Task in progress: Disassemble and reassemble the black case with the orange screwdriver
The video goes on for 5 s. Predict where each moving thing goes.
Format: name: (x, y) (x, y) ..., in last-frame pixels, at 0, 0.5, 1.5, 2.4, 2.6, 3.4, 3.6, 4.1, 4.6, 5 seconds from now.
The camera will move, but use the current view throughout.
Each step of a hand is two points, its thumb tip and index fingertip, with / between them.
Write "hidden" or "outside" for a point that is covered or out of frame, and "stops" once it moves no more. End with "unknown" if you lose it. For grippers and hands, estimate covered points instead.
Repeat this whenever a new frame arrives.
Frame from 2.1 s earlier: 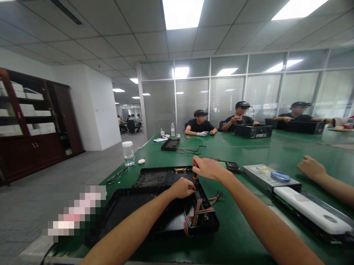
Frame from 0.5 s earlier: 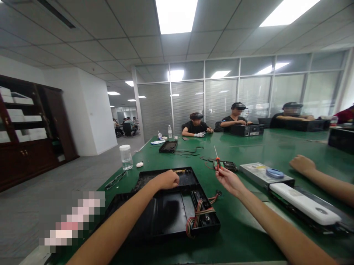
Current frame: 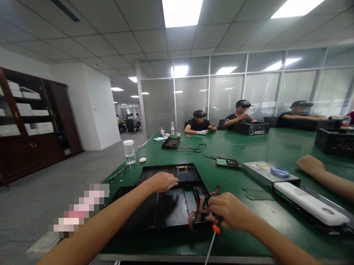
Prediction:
orange-handled screwdriver: (215, 234) (221, 251) (212, 186) (206, 177) (200, 186) (208, 170) stops
black case panel with ribbon cable: (160, 210) (170, 211) (161, 175) stops
black case panel with gold strip: (169, 174) (169, 174) (165, 198) (167, 207) stops
left hand: (176, 185)/(176, 184) (171, 185)/(172, 183) (167, 225)/(168, 225) (176, 193)/(176, 182) (176, 192)/(173, 184) (195, 192)/(196, 191) (196, 192)/(195, 193) (200, 190)/(202, 187) (202, 190)/(202, 190) (202, 191)/(202, 191)
right hand: (211, 214)/(213, 214) (234, 245)/(224, 240) (217, 184)/(207, 179) (205, 181)/(208, 188) (203, 191)/(205, 193) (207, 175)/(210, 181) stops

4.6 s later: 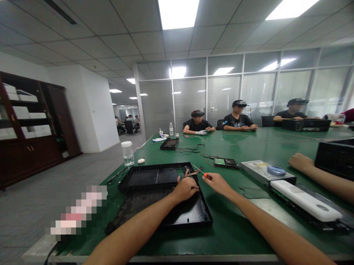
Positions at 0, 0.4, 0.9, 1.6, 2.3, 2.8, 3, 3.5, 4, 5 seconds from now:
orange-handled screwdriver: (204, 173) (205, 171) (206, 166) (208, 180) (198, 176) (197, 178) (196, 176) (224, 165) (213, 168) (204, 241)
left hand: (199, 190)/(200, 190) (199, 191)/(199, 191) (196, 191)/(199, 192) (197, 192)/(198, 188) (196, 192)/(197, 191) (196, 193)/(196, 192) (195, 193)/(195, 192) (194, 192)/(197, 193) (195, 191)/(198, 195) (170, 186)/(168, 184)
right hand: (203, 177)/(205, 182) (203, 176)/(206, 181) (216, 171)/(214, 169) (214, 171)/(214, 174) (193, 165)/(202, 168) (192, 169)/(199, 168) (194, 171)/(198, 168) (232, 161)/(230, 167) (224, 162)/(223, 169) (214, 237)/(208, 232)

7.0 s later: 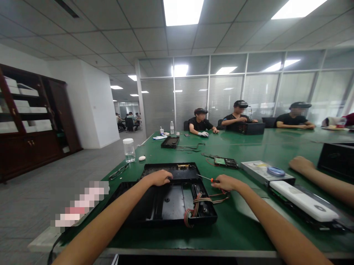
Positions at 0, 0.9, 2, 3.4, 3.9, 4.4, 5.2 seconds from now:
orange-handled screwdriver: (211, 180) (198, 176) (205, 178) (205, 176) (205, 177) (200, 178) (194, 173)
left hand: (170, 183)/(172, 181) (176, 181)/(178, 180) (192, 186)/(193, 186) stops
right hand: (211, 185)/(219, 189) (198, 183)/(203, 189) (207, 184)/(210, 185) (213, 165)/(212, 171) (211, 168)/(211, 173) (201, 170)/(207, 173) (192, 163)/(197, 162)

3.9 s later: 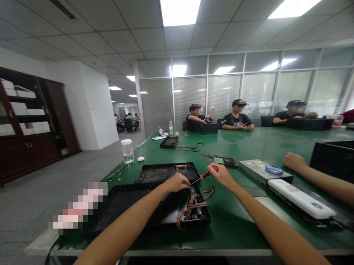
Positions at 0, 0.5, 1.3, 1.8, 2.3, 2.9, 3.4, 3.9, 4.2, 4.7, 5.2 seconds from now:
orange-handled screwdriver: (202, 177) (197, 178) (191, 173) (184, 168) (180, 163) (184, 166) (186, 162) (197, 162) (204, 160) (212, 161) (199, 227)
left hand: (189, 188)/(191, 187) (189, 188)/(191, 188) (188, 188)/(189, 188) (183, 184)/(185, 183) (180, 179)/(181, 178) (183, 182)/(186, 181) (185, 179)/(189, 179) (186, 183)/(189, 182) (187, 179)/(188, 179) (170, 195)/(166, 192) (170, 177)/(169, 175)
right hand: (209, 168)/(209, 172) (198, 170)/(204, 173) (189, 163)/(195, 162) (182, 161)/(185, 163) (177, 151)/(186, 158) (185, 158)/(186, 158) (182, 154)/(188, 157) (203, 152)/(202, 160) (210, 163)/(209, 166) (203, 165)/(207, 170) (195, 214)/(198, 215)

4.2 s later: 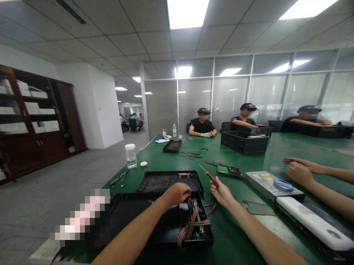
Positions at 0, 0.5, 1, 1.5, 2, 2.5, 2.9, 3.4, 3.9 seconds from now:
orange-handled screwdriver: (209, 174) (217, 179) (202, 257) outside (189, 196) (218, 183) (202, 192) (199, 190) (205, 185)
black case panel with ribbon cable: (152, 219) (152, 219) (152, 220) (159, 221) (160, 211) (162, 191) stops
black case panel with gold strip: (170, 183) (170, 183) (171, 182) (169, 180) (166, 180) (164, 209) (166, 208) (160, 216) (160, 216)
left hand: (189, 196)/(191, 196) (172, 213)/(167, 208) (172, 192)/(171, 189) (163, 191)/(165, 188) (155, 197)/(155, 194) (155, 237)/(153, 228) (168, 191)/(170, 184) (171, 200)/(173, 189) (198, 207)/(199, 207)
right hand: (215, 178)/(214, 181) (207, 181)/(211, 187) (198, 241)/(201, 242) (212, 248)/(212, 252) (194, 190)/(191, 188) (219, 185)/(218, 186) (201, 196)/(205, 201) (198, 195)/(202, 203) (205, 189)/(206, 194)

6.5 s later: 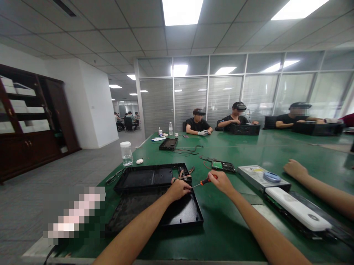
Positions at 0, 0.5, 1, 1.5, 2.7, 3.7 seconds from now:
orange-handled screwdriver: (202, 183) (202, 183) (192, 180) (190, 179) (203, 183) hidden
left hand: (190, 192)/(193, 189) (190, 191)/(193, 191) (189, 192)/(191, 191) (189, 192)/(190, 192) (185, 183)/(184, 180) (164, 198)/(166, 195)
right hand: (209, 175)/(211, 181) (209, 176)/(211, 182) (188, 172)/(198, 175) (186, 172)/(193, 171) (199, 191)/(199, 192) (193, 187)/(193, 189)

